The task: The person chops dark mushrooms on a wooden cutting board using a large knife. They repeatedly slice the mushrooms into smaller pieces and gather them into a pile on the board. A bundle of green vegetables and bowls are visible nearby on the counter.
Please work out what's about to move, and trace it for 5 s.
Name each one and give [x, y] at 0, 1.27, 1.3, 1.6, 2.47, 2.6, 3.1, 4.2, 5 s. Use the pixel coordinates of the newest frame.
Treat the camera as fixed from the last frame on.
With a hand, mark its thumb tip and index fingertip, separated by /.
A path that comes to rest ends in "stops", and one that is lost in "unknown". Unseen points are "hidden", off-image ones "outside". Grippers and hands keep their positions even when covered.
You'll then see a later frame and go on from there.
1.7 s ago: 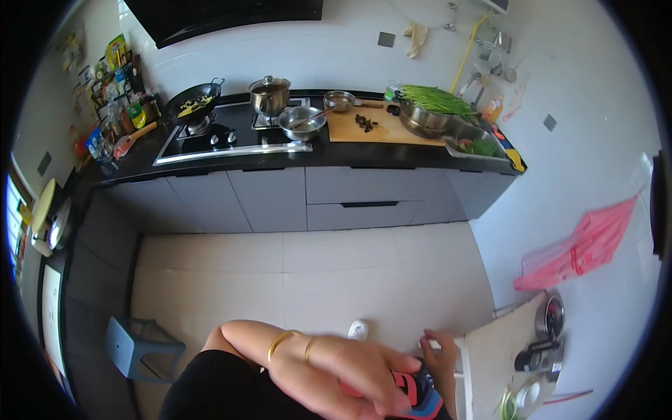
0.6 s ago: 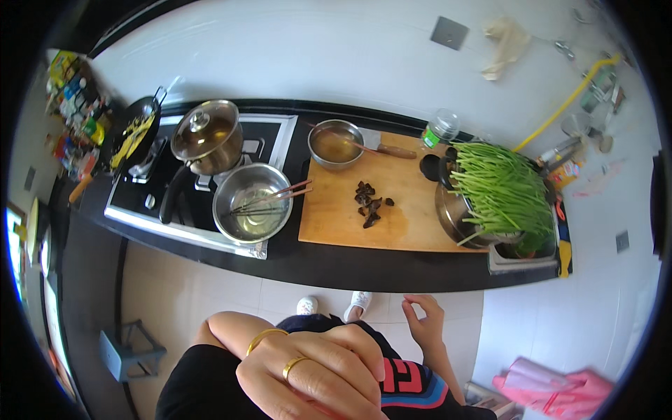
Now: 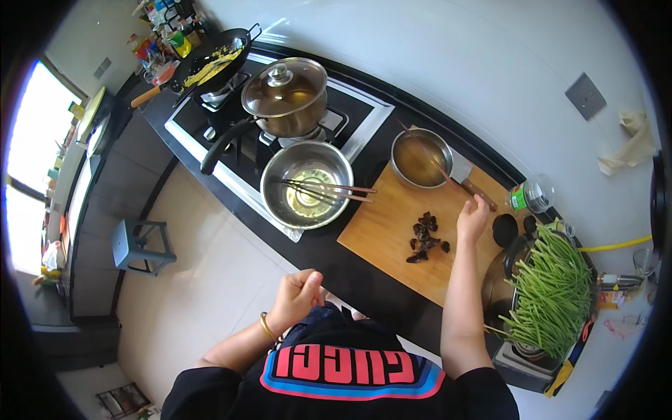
cleaver with wooden handle: [465, 178] [465, 257] [464, 258] [448, 259] [448, 261] [443, 262] [446, 263] [443, 258] [455, 276]
pile of dark mushrooms: [425, 237] [430, 238] [429, 239] [429, 238] [424, 244] [426, 242] [428, 243] [414, 242] [408, 240]
left hand: [321, 275]/[321, 292] [423, 265]/[437, 218] [423, 265]/[439, 219] [422, 265]/[433, 226] [423, 242]/[433, 222] [420, 254]/[430, 230] [428, 262]/[437, 229] [403, 253]/[408, 238] [426, 255]/[427, 245]
right hand: [470, 201]/[476, 196] [456, 293]/[453, 294] [454, 293]/[451, 295] [440, 295]/[440, 297] [443, 296]/[437, 301] [438, 299]/[434, 303] [443, 298]/[435, 308] [445, 295]/[445, 302] [456, 311]/[457, 317]

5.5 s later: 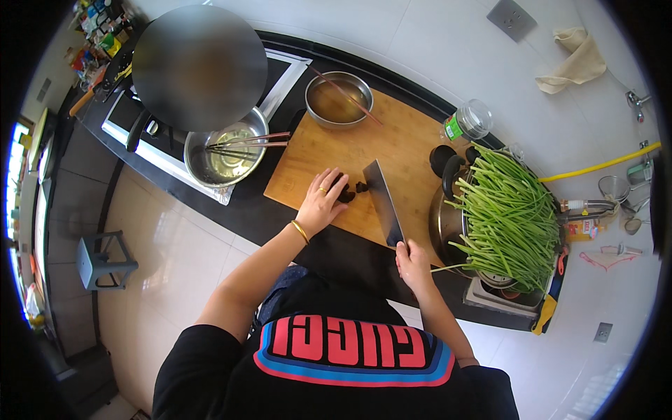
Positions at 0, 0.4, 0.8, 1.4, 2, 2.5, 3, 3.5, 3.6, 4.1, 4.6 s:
cleaver with wooden handle: [384, 206] [383, 201] [379, 200] [380, 197] [376, 193] [375, 190] [403, 204] [392, 212] [386, 211] [382, 206] [379, 205]
pile of dark mushrooms: [343, 190] [331, 179] stops
left hand: [343, 205]/[347, 177] [353, 203]/[361, 192] [351, 209]/[359, 196] [353, 208]/[360, 194] [352, 207]/[359, 197] [352, 206]/[359, 195] [365, 194]/[376, 190] [362, 206]/[364, 196] [360, 206]/[363, 196] [358, 207]/[362, 202] [358, 210]/[362, 202]
right hand: [397, 243]/[401, 252] [397, 237]/[402, 246] [394, 235]/[399, 241] [395, 234]/[400, 239] [393, 231]/[398, 237] [391, 231]/[395, 236] [409, 245]/[407, 256] [403, 251]/[403, 260] [399, 251]/[400, 259] [395, 244]/[399, 251] [392, 244]/[396, 250]

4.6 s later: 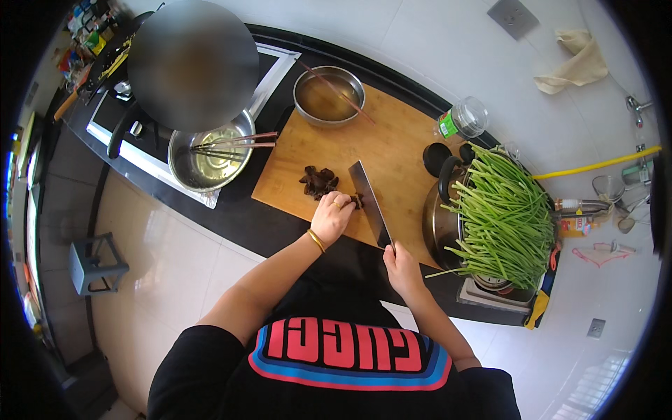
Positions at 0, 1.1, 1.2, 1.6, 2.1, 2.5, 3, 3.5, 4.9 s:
cleaver with wooden handle: [372, 206] [381, 204] [391, 201] [381, 209] [384, 206] [387, 208] [377, 205] [374, 214] [371, 229]
left hand: [350, 210]/[354, 203] [350, 214]/[356, 206] [353, 213]/[360, 203] [357, 210]/[365, 198] [344, 219]/[353, 206] [319, 206]/[321, 195] [343, 218]/[352, 208] [345, 218]/[352, 207] [334, 190]/[341, 180]
right hand: [386, 246]/[390, 251] [394, 245]/[397, 251] [404, 242]/[406, 247] [395, 245]/[399, 252] [398, 242]/[403, 247] [397, 244]/[401, 250] [394, 245]/[398, 255] [391, 249]/[396, 254] [394, 264]/[399, 267]

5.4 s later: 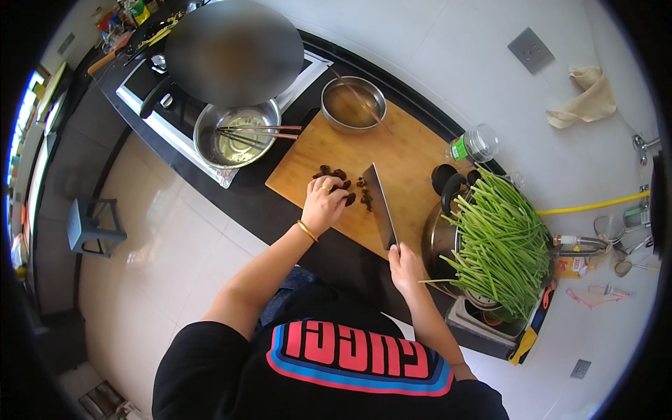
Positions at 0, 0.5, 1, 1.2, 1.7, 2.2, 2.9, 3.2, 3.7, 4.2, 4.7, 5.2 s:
cleaver with wooden handle: [381, 210] [373, 204] [377, 202] [380, 204] [373, 221] [380, 217] [373, 223] [377, 220] [376, 225] [377, 222] [376, 225] [370, 220]
left hand: [343, 199]/[346, 193] [342, 207]/[341, 204] [343, 206]/[339, 201] [341, 207]/[337, 201] [345, 208]/[347, 202] [343, 225]/[349, 217] [348, 228]/[355, 217] stops
right hand: [392, 245]/[396, 253] [388, 238]/[392, 245] [390, 237]/[394, 244] [392, 240]/[397, 248] [389, 257]/[393, 266] [394, 251]/[396, 261] [392, 259]/[397, 264] [395, 256]/[399, 262] [394, 258]/[400, 264] [398, 258]/[403, 265] [399, 260]/[404, 266] [389, 256]/[395, 261]

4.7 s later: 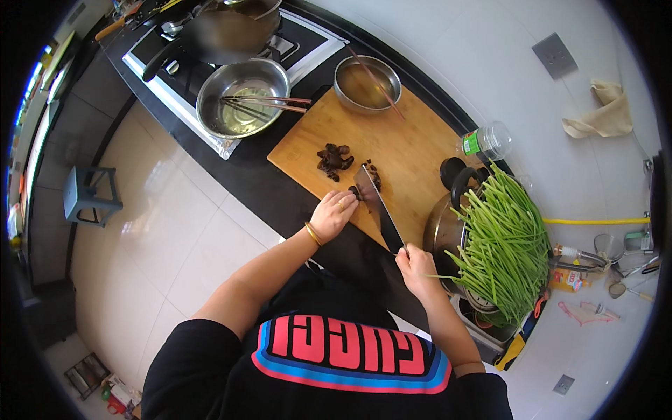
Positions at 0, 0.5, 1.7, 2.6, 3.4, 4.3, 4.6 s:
cleaver with wooden handle: [379, 211] [373, 206] [374, 213] [367, 211] [393, 203] [381, 208] [380, 204]
left hand: [349, 213]/[356, 201] [349, 213]/[357, 201] [347, 213]/[354, 200] [349, 211]/[354, 202] [356, 197]/[362, 189] [355, 203]/[358, 192] [356, 204]/[356, 197]
right hand: [400, 250]/[404, 257] [389, 245]/[394, 251] [395, 251]/[401, 257] [385, 250]/[391, 256] [400, 245]/[401, 256] [393, 249]/[397, 257] [393, 243]/[396, 253]

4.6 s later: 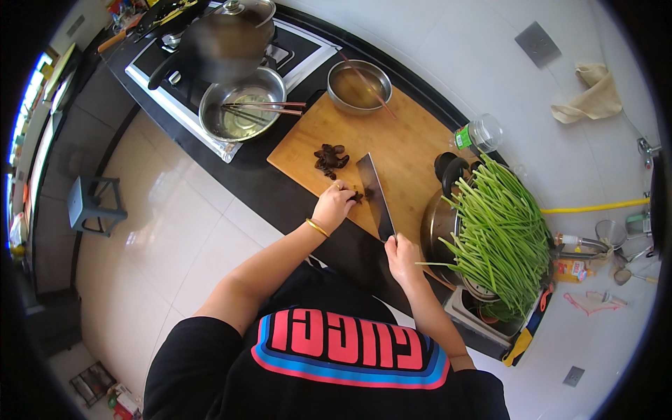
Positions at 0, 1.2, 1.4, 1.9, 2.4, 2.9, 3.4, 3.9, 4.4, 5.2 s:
cleaver with wooden handle: [376, 199] [370, 204] [373, 200] [368, 201] [369, 208] [368, 211] [369, 211] [369, 211] [365, 208] [370, 210]
left hand: [353, 201]/[353, 195] [351, 198]/[350, 196] [351, 199]/[350, 195] [350, 199]/[348, 193] [347, 199]/[347, 195] [344, 198]/[343, 196] [345, 200]/[343, 196] [342, 197]/[342, 195] [343, 197]/[341, 195] [329, 187]/[327, 185]

